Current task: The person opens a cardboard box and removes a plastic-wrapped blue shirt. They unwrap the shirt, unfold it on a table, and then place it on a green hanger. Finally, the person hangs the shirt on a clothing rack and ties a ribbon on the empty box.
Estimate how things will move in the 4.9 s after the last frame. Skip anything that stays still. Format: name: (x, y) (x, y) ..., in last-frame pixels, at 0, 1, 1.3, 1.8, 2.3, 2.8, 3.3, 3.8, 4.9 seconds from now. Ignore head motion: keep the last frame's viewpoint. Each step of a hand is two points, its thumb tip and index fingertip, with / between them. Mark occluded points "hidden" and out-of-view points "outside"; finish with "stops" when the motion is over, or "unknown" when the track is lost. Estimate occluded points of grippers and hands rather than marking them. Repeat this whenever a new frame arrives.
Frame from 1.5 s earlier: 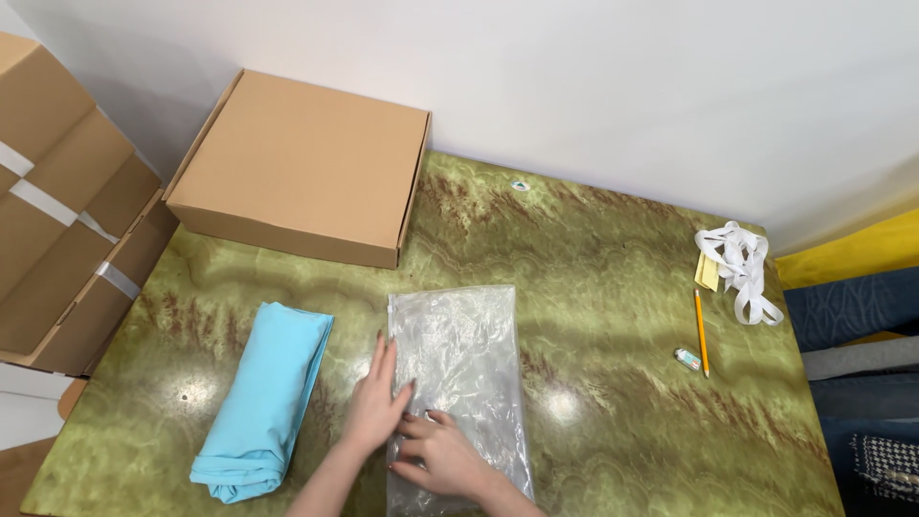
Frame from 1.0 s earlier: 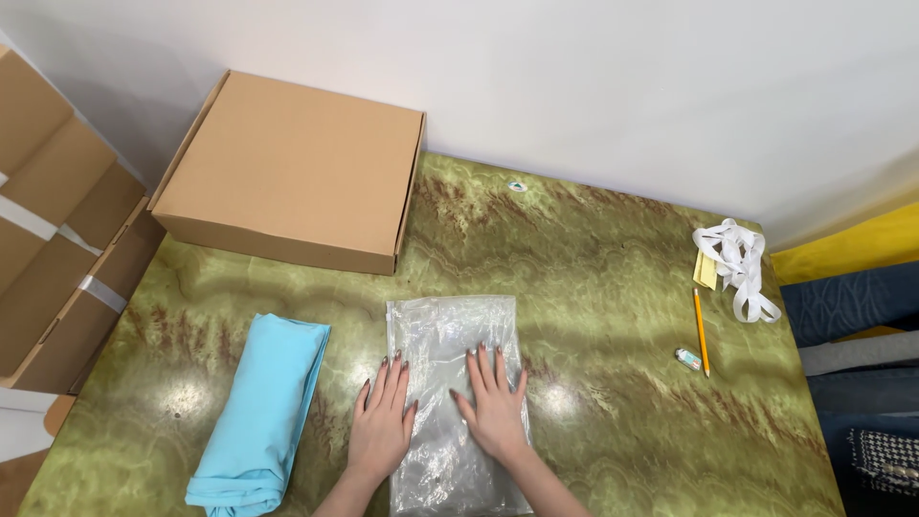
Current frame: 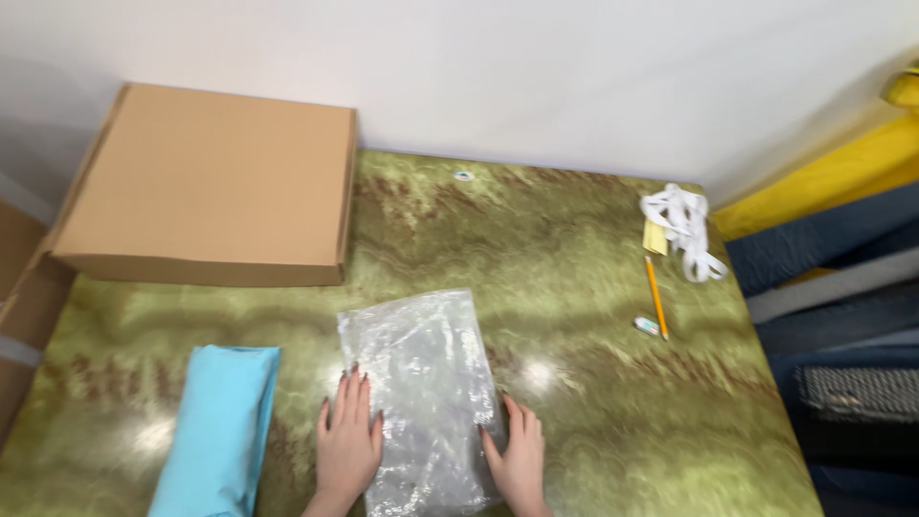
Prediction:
clear plastic bag: (421, 402) (771, 450) (788, 438) (741, 397) (801, 394) (718, 400) stops
turquoise polo shirt: (218, 434) (218, 434) (218, 434) (218, 434) (218, 434) (218, 434) (223, 442) (401, 389) (467, 392)
left hand: (382, 416)/(366, 378) (545, 411)/(531, 374) (545, 411)/(536, 372) (549, 412)/(543, 370) (550, 414)/(540, 377) (426, 426)/(407, 390) (263, 481)/(174, 454) (416, 440)/(370, 381) (391, 396)/(383, 380)
right hand: (484, 432)/(506, 396) (818, 478)/(807, 463) (825, 461)/(817, 452) (780, 414)/(783, 412) (675, 385)/(697, 366) (500, 409)/(510, 374) (359, 449)/(364, 409) (418, 404)/(434, 386) (413, 434)/(430, 405)

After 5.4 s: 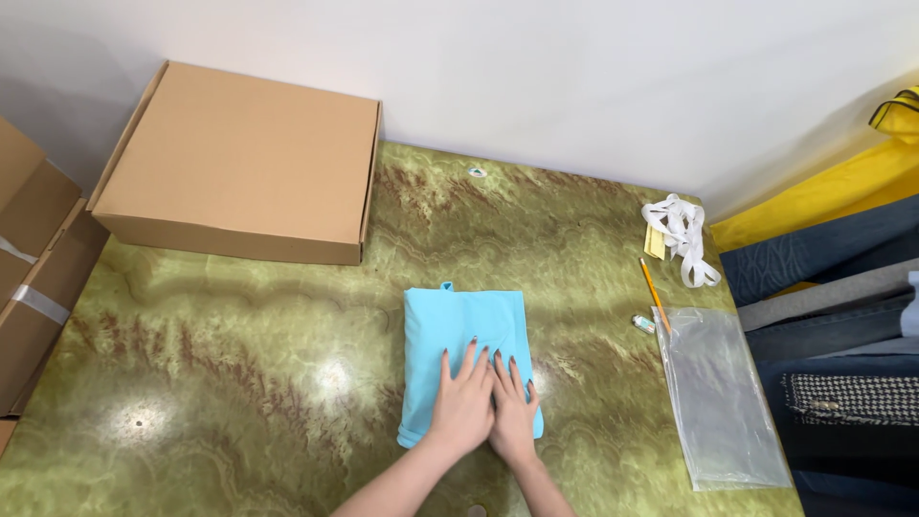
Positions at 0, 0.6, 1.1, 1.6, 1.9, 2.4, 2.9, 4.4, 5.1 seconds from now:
turquoise polo shirt: (467, 362) (418, 372) (396, 370) (383, 369) (398, 368) (405, 358) (399, 358) (408, 400) (362, 387)
left hand: (492, 396)/(492, 365) (323, 371)/(290, 373) (341, 399)/(301, 355) (227, 386)/(182, 379) (250, 400)/(221, 362) (200, 383)/(167, 363) (258, 388)/(241, 356) (300, 494)/outside outside
right hand: (486, 398)/(488, 362) (484, 391)/(485, 361) (486, 390)/(486, 360) (503, 385)/(504, 356) (519, 381)/(520, 351) (547, 360)/(547, 334) (400, 324)/(422, 306) (351, 494)/(353, 488) (377, 228)/(385, 215)

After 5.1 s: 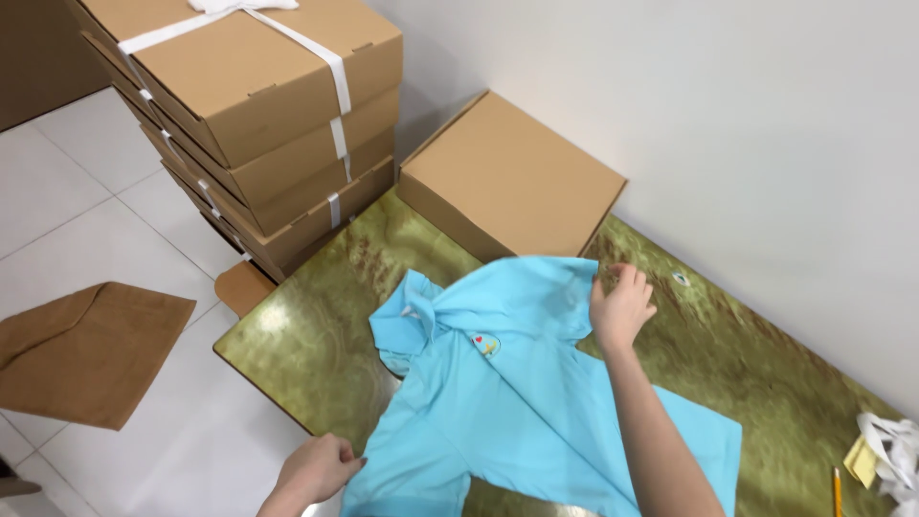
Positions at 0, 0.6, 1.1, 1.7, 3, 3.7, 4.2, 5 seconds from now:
turquoise polo shirt: (524, 402) (527, 381) (539, 391) outside outside outside hidden outside
left hand: (364, 461)/(349, 476) (389, 310)/(371, 319) (425, 324)/(414, 324) (496, 460)/(495, 456) outside outside outside outside
right hand: (598, 281)/(611, 274) (423, 312)/(432, 298) (529, 332)/(530, 325) outside unknown

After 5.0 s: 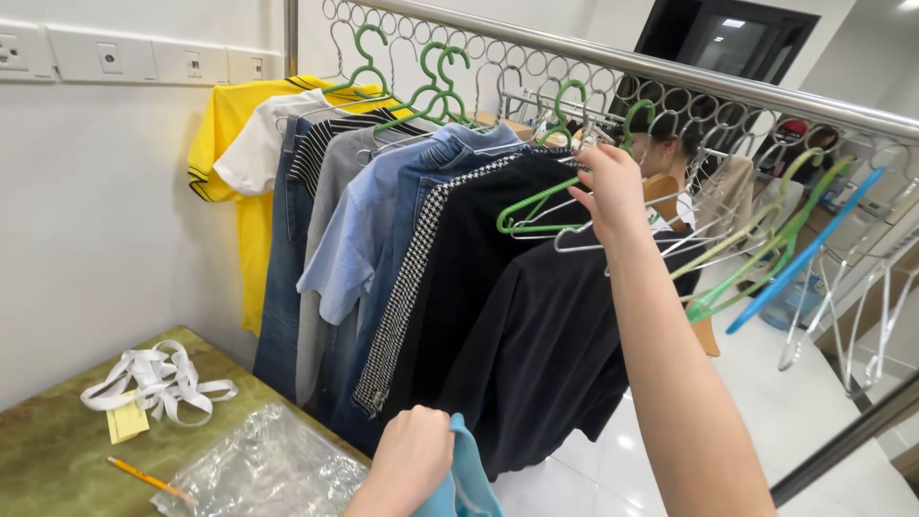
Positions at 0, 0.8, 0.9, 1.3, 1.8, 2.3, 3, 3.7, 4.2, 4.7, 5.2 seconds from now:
turquoise polo shirt: (467, 481) (434, 465) (433, 469) (428, 477) (429, 513) outside outside outside outside outside outside
green plastic hanger: (574, 194) (597, 192) (601, 190) (605, 184) (623, 304) (642, 508) outside outside outside outside outside
left hand: (440, 429)/(431, 449) (425, 395)/(414, 411) (424, 394)/(414, 410) (427, 391)/(417, 411) (427, 398)/(418, 408) (451, 444)/(442, 467) (444, 500)/(449, 510) (433, 503)/outside (437, 505)/(447, 514) outside outside
right hand: (581, 153)/(596, 144) (587, 169)/(587, 174) (590, 174)/(594, 177) (595, 168)/(595, 157) (614, 321)/(613, 307) outside outside outside outside outside outside

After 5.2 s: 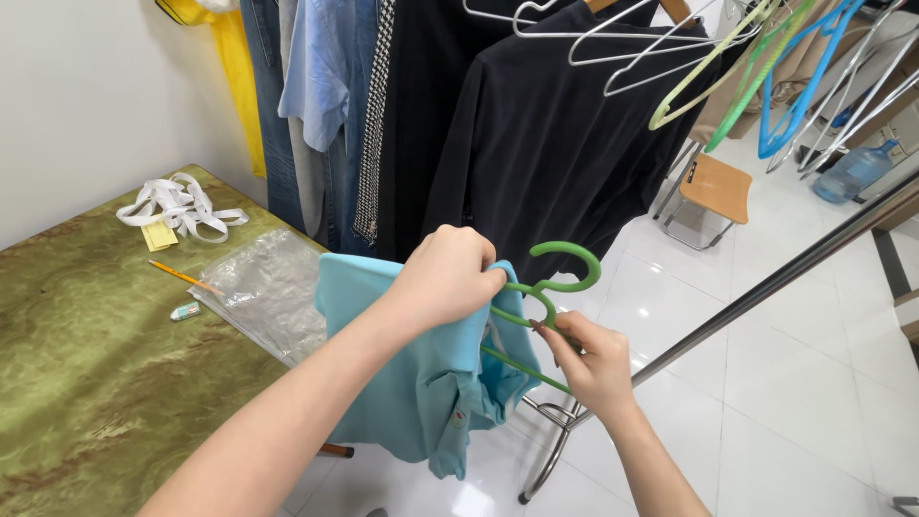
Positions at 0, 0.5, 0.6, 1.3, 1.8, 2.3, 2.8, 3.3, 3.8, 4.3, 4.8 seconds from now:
turquoise polo shirt: (424, 373) (437, 364) (441, 356) (463, 298) (465, 312) (456, 327) (430, 345) (434, 336) (441, 350) (486, 354) (494, 349)
green plastic hanger: (517, 319) (585, 314) (571, 309) (597, 298) (583, 293) (561, 276) (516, 278) (462, 268) (453, 268) (512, 273) (528, 280)
left hand: (490, 271)/(476, 295) (457, 259)/(455, 268) (488, 269)/(482, 276) (601, 268)/(563, 271) (572, 276)/(538, 253) (546, 263)/(504, 257) (496, 268)/(461, 265) (436, 255)/(412, 264) (427, 265)/(411, 273) (493, 281)/(479, 294) (511, 280)/(492, 288)
right hand: (547, 330)/(542, 331) (618, 326)/(628, 341) (606, 322)/(612, 330) (600, 308)/(595, 309) (593, 304)/(585, 305) (574, 345)/(552, 338) (579, 323)/(575, 340) (609, 326)/(609, 341) (616, 321)/(620, 341) (536, 313)/(538, 337) (604, 333)/(604, 315)

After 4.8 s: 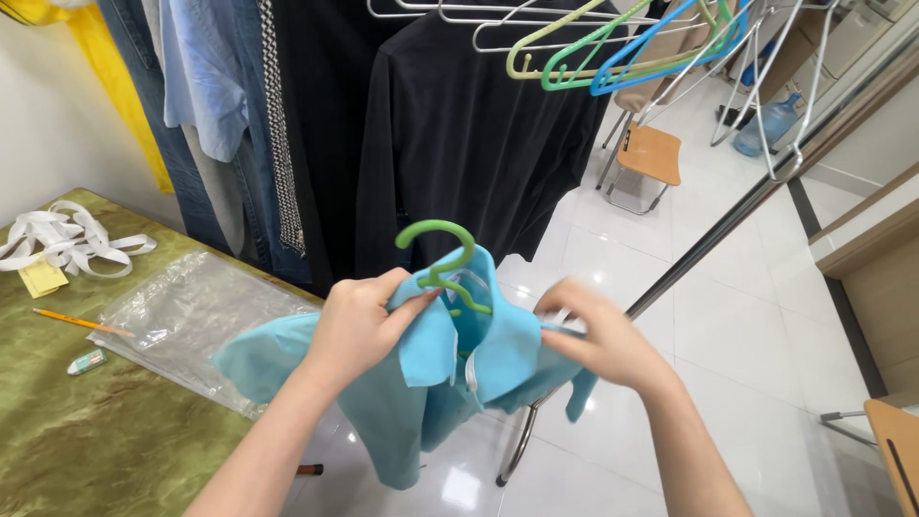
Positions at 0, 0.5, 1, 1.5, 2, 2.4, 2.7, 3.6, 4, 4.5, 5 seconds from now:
turquoise polo shirt: (424, 371) (471, 399) (509, 397) (462, 328) (399, 361) (276, 330) (207, 294) (166, 209) (232, 161) (316, 105) (381, 71)
green plastic hanger: (452, 290) (490, 299) (534, 297) (474, 241) (413, 245) (290, 208) (201, 177) (164, 69) outside outside outside
dark long-sleeved shirt on wooden hanger: (481, 144) (481, 144) (481, 144) (481, 144) (481, 144) (481, 144) (405, 142) (432, 167) (433, 153) (440, 135) (449, 130)
left hand: (432, 295)/(413, 305) (435, 310)/(417, 314) (408, 278)/(413, 283) (533, 322)/(484, 322) (385, 307)/(370, 318) (251, 282)/(225, 299) (159, 261)/(131, 281) (110, 143)/(90, 168) (233, 61)/(217, 72) outside outside
right hand: (538, 334)/(538, 314) (572, 360)/(558, 361) (612, 358)/(609, 385) (494, 359)/(491, 347) (423, 392)/(427, 381) (413, 135)/(416, 117) (330, 40)/outside (421, 84)/(454, 74) (444, 49)/outside (447, 51)/(457, 0) (456, 64)/(467, 37)

